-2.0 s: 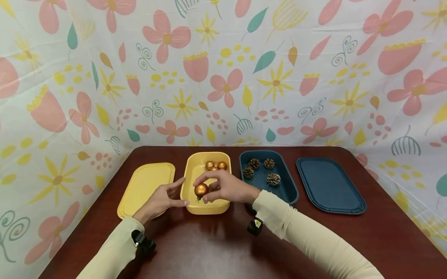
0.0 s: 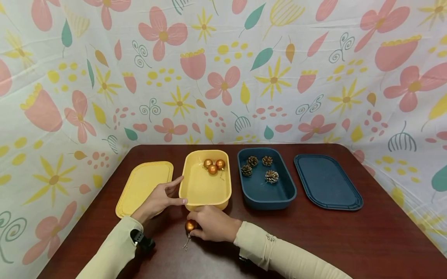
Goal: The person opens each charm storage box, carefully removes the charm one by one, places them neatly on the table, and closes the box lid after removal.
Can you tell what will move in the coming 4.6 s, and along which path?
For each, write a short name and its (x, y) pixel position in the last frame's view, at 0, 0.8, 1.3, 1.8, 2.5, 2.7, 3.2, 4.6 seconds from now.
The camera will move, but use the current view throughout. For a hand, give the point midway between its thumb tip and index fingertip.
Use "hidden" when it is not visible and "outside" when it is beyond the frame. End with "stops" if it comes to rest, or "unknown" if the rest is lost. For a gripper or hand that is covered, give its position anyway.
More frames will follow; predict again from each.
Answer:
right hand: (197, 227) (197, 227) (200, 226) (199, 222) (202, 185) (206, 174) (209, 166) (216, 169)

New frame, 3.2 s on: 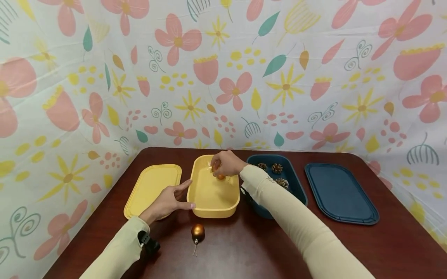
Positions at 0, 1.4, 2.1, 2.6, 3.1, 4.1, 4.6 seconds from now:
copper ball ornament: (220, 174) (219, 175) (215, 175) (214, 172) (218, 172) (219, 197) (216, 211)
right hand: (218, 171) (225, 174) (221, 175) (218, 171) (224, 174) (225, 200) (222, 213)

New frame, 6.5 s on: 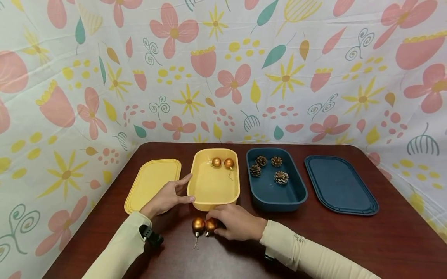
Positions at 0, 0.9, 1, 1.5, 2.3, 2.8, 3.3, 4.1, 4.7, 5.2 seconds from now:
golden ball ornament: (217, 163) (217, 163) (217, 163) (217, 163) (217, 163) (217, 163) (217, 163) hidden hidden (216, 152)
right hand: (218, 227) (219, 225) (219, 225) (219, 223) (209, 162) (219, 152) (222, 159) (220, 164) (217, 159) (221, 152)

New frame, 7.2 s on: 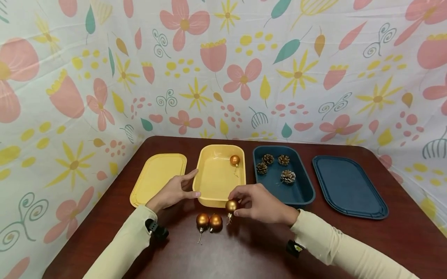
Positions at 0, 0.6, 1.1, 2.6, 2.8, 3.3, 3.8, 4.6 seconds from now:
golden ball ornament: (231, 205) (230, 219) stops
right hand: (238, 207) (237, 222) (235, 225) (235, 222) (238, 221) (243, 209) (235, 166) (240, 155)

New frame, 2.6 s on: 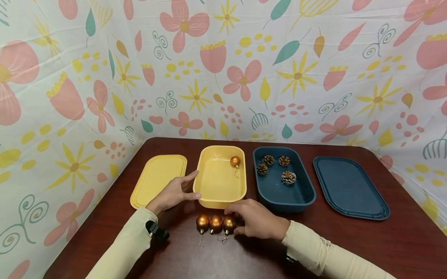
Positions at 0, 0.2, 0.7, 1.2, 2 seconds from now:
right hand: (236, 224) (238, 222) (243, 210) (235, 167) (240, 156)

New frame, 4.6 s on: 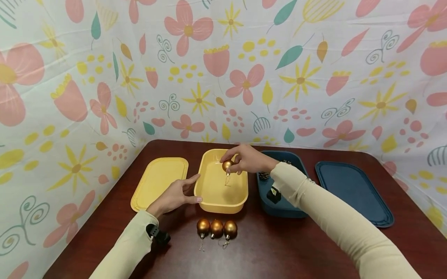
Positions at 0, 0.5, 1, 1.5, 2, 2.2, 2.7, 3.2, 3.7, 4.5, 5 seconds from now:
golden ball ornament: (228, 166) (232, 174) (241, 194) (244, 222) (245, 228) stops
right hand: (231, 168) (236, 177) (246, 194) (250, 224) (252, 231) (252, 231) (250, 230) (249, 231) (249, 231) (250, 230) (254, 226)

